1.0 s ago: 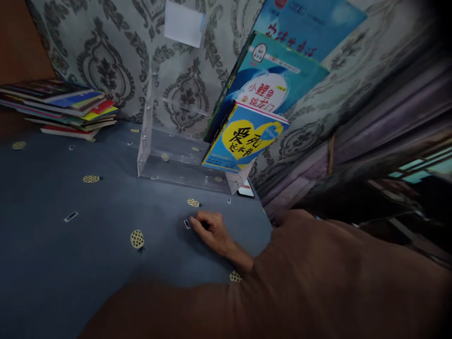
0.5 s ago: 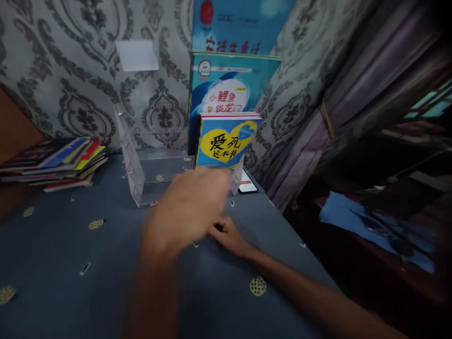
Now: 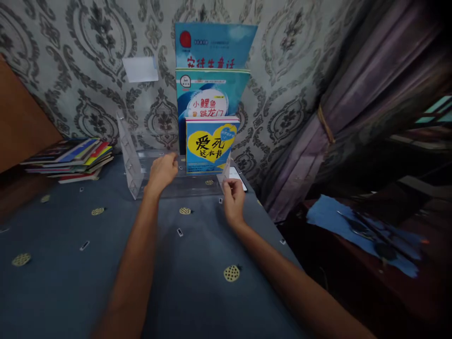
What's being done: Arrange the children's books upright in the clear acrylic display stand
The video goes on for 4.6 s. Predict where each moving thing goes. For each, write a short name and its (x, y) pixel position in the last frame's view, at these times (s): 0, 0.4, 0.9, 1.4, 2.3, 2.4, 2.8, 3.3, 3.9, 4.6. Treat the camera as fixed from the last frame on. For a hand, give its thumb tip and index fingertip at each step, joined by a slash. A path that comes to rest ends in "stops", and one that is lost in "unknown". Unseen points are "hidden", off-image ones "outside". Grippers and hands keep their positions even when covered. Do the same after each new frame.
left hand: (174, 162)/(177, 157) (182, 167)/(181, 167) (183, 167)/(185, 167) (181, 169)/(183, 167) (175, 179)/(179, 162) (177, 184)/(180, 168) (176, 195)/(182, 183) (175, 196)/(182, 184) (175, 196)/(183, 183) (76, 182)/(81, 183)
right hand: (225, 183)/(223, 185) (229, 169)/(228, 156) (226, 168)/(224, 157) (227, 171)/(224, 160) (206, 204)/(199, 192) (206, 203)/(200, 190) (204, 194)/(202, 180) stops

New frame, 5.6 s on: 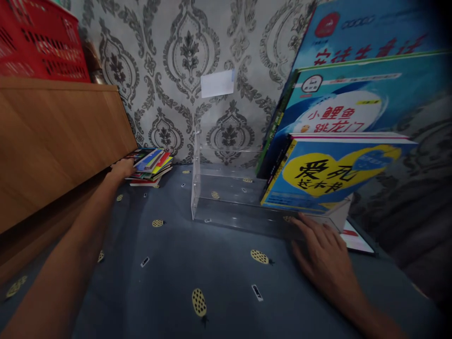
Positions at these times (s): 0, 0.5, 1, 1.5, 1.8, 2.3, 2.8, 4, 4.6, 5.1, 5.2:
blue Earth book with black back cover: (133, 159) (136, 158) (133, 159) (135, 160) (134, 161) (132, 164) (125, 172) (140, 218) (148, 243) (165, 269) (170, 275)

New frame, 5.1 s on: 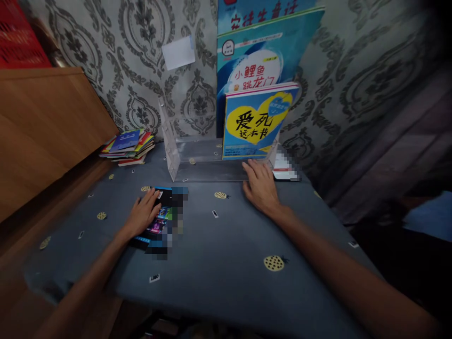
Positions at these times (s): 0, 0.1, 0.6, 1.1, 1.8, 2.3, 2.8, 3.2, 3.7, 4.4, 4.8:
blue Earth book with black back cover: (157, 217) (162, 219) (195, 222) (218, 230) (226, 229) (235, 224) (236, 227) (236, 225) stops
left hand: (158, 204)/(159, 192) (163, 206)/(164, 193) (194, 207)/(192, 193) (207, 199)/(214, 194) (210, 200)/(212, 195) (218, 194)/(215, 191) (215, 199)/(219, 197) (214, 200)/(219, 198) (213, 198)/(219, 196) (210, 198)/(222, 193) (214, 193)/(227, 192)
right hand: (246, 181)/(241, 163) (246, 181)/(241, 163) (240, 195)/(228, 192) (238, 200)/(232, 199) (245, 194)/(243, 195) (252, 191)/(246, 186) (228, 210)/(219, 200) (233, 208)/(225, 197) (250, 200)/(239, 194) (254, 196)/(241, 191) (255, 195)/(241, 189)

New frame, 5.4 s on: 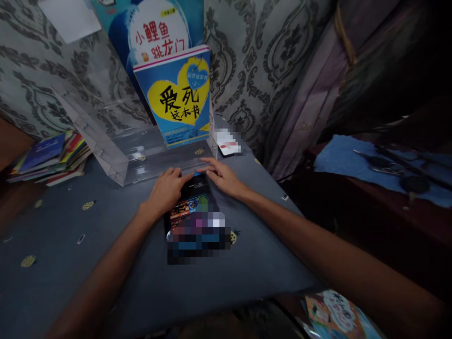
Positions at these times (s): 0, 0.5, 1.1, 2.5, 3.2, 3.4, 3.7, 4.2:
left hand: (178, 183)/(194, 175) (184, 185)/(202, 177) (195, 195)/(212, 195) (223, 264)/(230, 249) (195, 245)/(189, 215) (175, 222)/(168, 200) (160, 209)/(156, 194) (172, 213)/(169, 190)
right hand: (206, 171)/(196, 160) (206, 169)/(197, 158) (205, 171)/(196, 161) (203, 179)/(191, 175) (200, 186)/(190, 182) (195, 190)/(189, 185) (194, 191)/(187, 184) (193, 185)/(197, 161)

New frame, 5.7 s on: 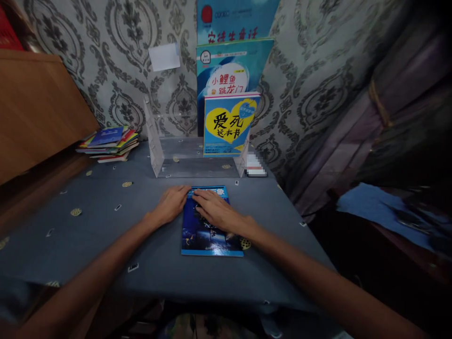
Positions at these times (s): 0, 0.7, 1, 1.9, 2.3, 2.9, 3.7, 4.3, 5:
blue Earth book with black back cover: (210, 218) (210, 219) (209, 217) (208, 217) (208, 215) (207, 215) (209, 217) (192, 210) (196, 210)
left hand: (186, 195)/(194, 191) (181, 193)/(190, 187) (180, 193)/(190, 188) (182, 197)/(196, 191) (189, 196)/(193, 192) (192, 196)/(194, 191) (199, 258)/(214, 214) (169, 195)/(184, 195) (201, 192)/(216, 188)
right hand: (197, 207)/(190, 199) (222, 192)/(216, 190) (223, 192)/(216, 190) (221, 193)/(215, 191) (221, 191)/(215, 189) (222, 191)/(216, 189) (223, 190)/(218, 189) (226, 194)/(218, 193) (228, 199)/(219, 194)

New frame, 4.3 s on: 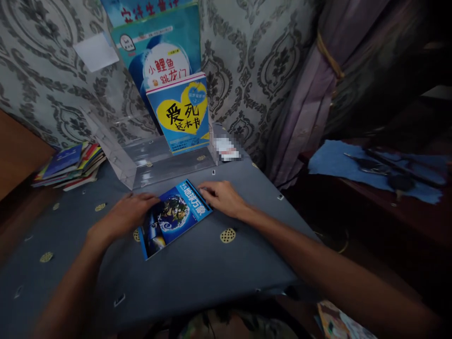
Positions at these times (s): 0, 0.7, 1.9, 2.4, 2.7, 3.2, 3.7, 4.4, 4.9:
blue Earth book with black back cover: (172, 218) (175, 217) (173, 213) (173, 214) (172, 214) (171, 217) (181, 217) (182, 212) (183, 212)
left hand: (144, 210)/(162, 203) (179, 196)/(193, 186) (205, 218)/(208, 209) (203, 214)/(207, 208) (204, 216)/(206, 209) (169, 203)/(172, 195) (171, 206)/(167, 200) (191, 193)/(199, 190) (194, 198)/(204, 195)
right hand: (202, 191)/(194, 192) (204, 196)/(195, 194) (206, 196)/(198, 196) (207, 191)/(199, 190) (206, 197)/(198, 198) (204, 206)/(195, 205) (205, 188)/(198, 185) (208, 185)/(196, 175) (208, 189)/(196, 182)

